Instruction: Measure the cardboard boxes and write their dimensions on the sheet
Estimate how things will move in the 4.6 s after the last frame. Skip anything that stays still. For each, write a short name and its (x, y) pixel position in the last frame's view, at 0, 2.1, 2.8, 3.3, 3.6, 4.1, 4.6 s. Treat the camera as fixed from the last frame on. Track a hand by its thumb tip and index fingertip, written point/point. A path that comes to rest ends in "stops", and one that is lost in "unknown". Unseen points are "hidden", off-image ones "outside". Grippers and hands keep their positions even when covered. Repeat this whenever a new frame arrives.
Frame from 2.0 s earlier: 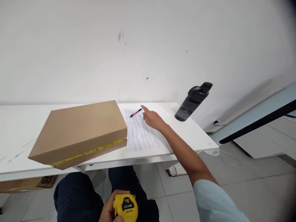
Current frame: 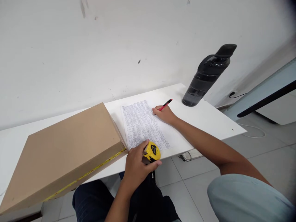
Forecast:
cardboard box with yellow tape: (65, 157) (69, 149) (52, 205) (71, 167) (43, 189) (47, 176) (19, 211)
yellow tape measure: (151, 153) (147, 146) (147, 146) (147, 146) (147, 146) (147, 146) (147, 148)
red and black pen: (164, 105) (164, 106) outside outside (150, 117) (143, 124) (129, 139)
left hand: (157, 161)/(148, 142) (68, 183)/(53, 180) outside outside outside (120, 212)/(93, 208) (136, 211)/(127, 191)
right hand: (152, 109)/(157, 115) (156, 108)/(159, 115) (110, 213)/(119, 164) (101, 187)/(107, 160) (150, 116)/(147, 113) (155, 122)/(150, 115) (150, 163)/(142, 147)

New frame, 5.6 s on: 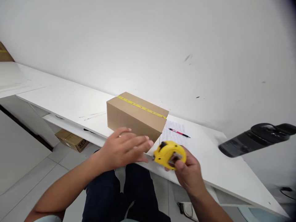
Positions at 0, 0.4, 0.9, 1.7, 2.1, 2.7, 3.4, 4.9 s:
yellow tape measure: (170, 155) (186, 138) (179, 127) (177, 127) (175, 128) (190, 100) (169, 104) (169, 104)
left hand: (139, 152)/(146, 145) (98, 112)/(101, 105) (106, 102)/(110, 100) (117, 99)/(115, 99) unknown
right hand: (177, 160)/(168, 151) (190, 141)/(191, 131) (181, 131)/(187, 123) (177, 131)/(183, 122) (176, 134)/(182, 124) (191, 99)/(191, 94) (170, 102)/(171, 97) (171, 101)/(173, 97)

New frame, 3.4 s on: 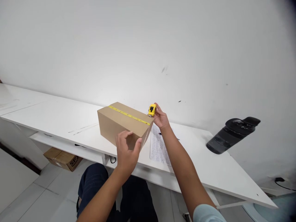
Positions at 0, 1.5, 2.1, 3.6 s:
yellow tape measure: (152, 110) (152, 110) (156, 112) (134, 184)
left hand: (139, 138)/(133, 134) (139, 139)/(139, 131) (135, 141)/(140, 137) (98, 128)/(99, 125)
right hand: (155, 108)/(155, 104) (156, 108)/(157, 103) (160, 108)/(160, 104) (140, 173)/(137, 156)

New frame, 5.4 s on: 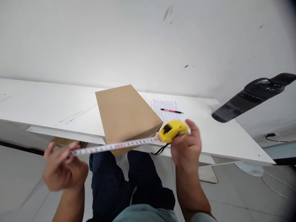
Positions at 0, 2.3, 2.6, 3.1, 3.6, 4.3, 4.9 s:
yellow tape measure: (173, 131) (195, 158) (138, 184) (147, 183) (189, 167) (190, 146) (189, 146)
red and black pen: (172, 111) (172, 111) (172, 111) (172, 111) (169, 109) (197, 110) (196, 109)
right hand: (172, 135)/(184, 122) (191, 163)/(201, 138) (139, 194)/(137, 170) (155, 201)/(148, 184) (180, 110)/(177, 109) (183, 108)/(181, 113) (182, 108)/(183, 114)

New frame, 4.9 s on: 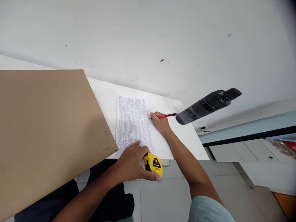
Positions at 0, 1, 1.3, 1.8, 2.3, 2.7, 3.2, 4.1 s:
yellow tape measure: (153, 165) (153, 165) (152, 164) (152, 164) (152, 164) (153, 165) outside hidden
red and black pen: (164, 116) (164, 116) (164, 117) (165, 116) (166, 116) (164, 121) (139, 133) (139, 133)
right hand: (150, 113)/(151, 119) (152, 113)/(152, 119) (152, 113)/(151, 119) (153, 113)/(152, 119) (153, 113)/(154, 120) (154, 115)/(153, 121) (154, 165)/(153, 148) unknown

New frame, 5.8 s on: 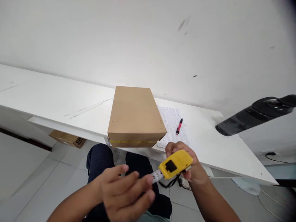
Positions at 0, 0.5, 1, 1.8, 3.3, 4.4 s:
cardboard box with yellow tape: (136, 117) (136, 117) (124, 118) (129, 121) (129, 121) (131, 118)
yellow tape measure: (176, 165) (176, 147) (173, 151) (155, 171) (193, 153) (151, 167)
left hand: (140, 189)/(139, 176) (188, 174)/(182, 149) (126, 144)/(133, 142) (140, 187)/(143, 185) (97, 150)/(97, 152) unknown
right hand: (188, 181)/(173, 156) (175, 153)/(176, 146) (174, 149)/(174, 145) (158, 184)/(154, 164) (193, 159)/(200, 142) (152, 168)/(149, 150)

